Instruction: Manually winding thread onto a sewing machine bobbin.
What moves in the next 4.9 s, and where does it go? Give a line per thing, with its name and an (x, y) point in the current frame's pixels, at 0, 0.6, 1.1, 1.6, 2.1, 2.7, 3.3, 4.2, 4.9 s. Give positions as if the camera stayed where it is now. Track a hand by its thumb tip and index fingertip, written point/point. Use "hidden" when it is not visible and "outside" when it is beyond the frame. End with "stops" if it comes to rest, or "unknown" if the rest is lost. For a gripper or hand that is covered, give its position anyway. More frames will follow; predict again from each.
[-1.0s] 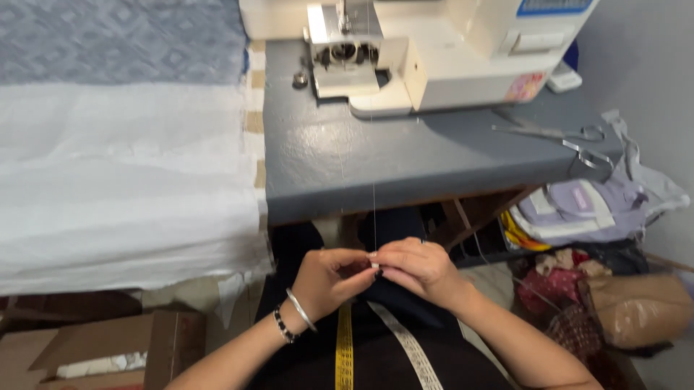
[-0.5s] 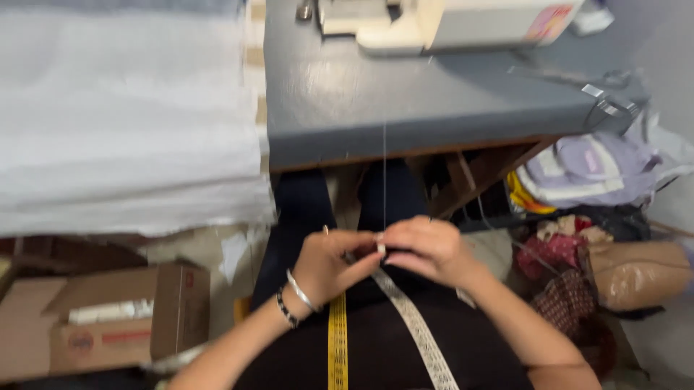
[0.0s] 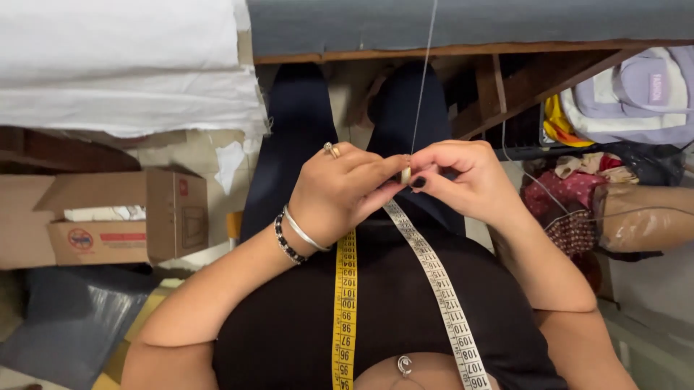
small bobbin with white thread: (407, 174) (417, 151) (423, 135) (421, 110) (419, 90) (420, 55) (434, 10) outside outside
left hand: (400, 181)/(405, 158) (412, 162)/(413, 145) (412, 145)/(426, 121) (417, 124)/(416, 107) (410, 107)/(417, 68) (413, 77)/(419, 37) (428, 14)/(425, 1) outside outside
right hand: (408, 177)/(405, 170) (415, 155)/(416, 137) (421, 136)/(420, 131) (412, 128)/(419, 99) (416, 98)/(416, 85) (432, 63)/(422, 45) (425, 34)/outside outside outside

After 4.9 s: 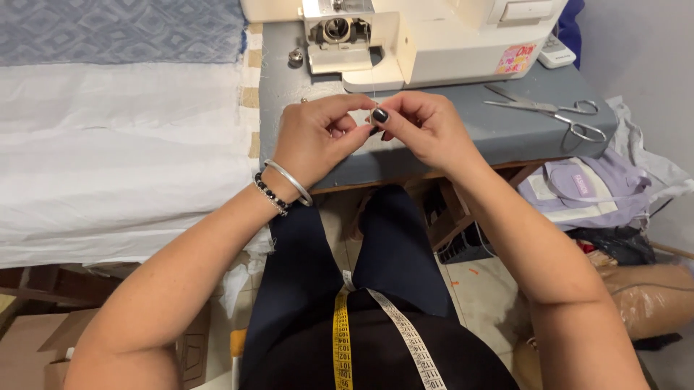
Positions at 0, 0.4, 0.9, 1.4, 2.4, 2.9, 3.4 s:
small bobbin with white thread: (375, 116) (373, 97) (381, 83) (366, 71) (347, 50) (357, 158) (363, 220)
left hand: (368, 126)/(372, 101) (368, 100)/(363, 93) (375, 87)/(382, 68) (357, 83)/(363, 52) (345, 54)/(348, 32) (354, 163)/(354, 142) (356, 237)/(346, 225)
right hand: (377, 110)/(371, 117) (371, 104)/(371, 82) (374, 100)/(374, 91) (370, 83)/(368, 76) (352, 50)/(352, 52) (357, 168)/(354, 161) (363, 231)/(364, 212)

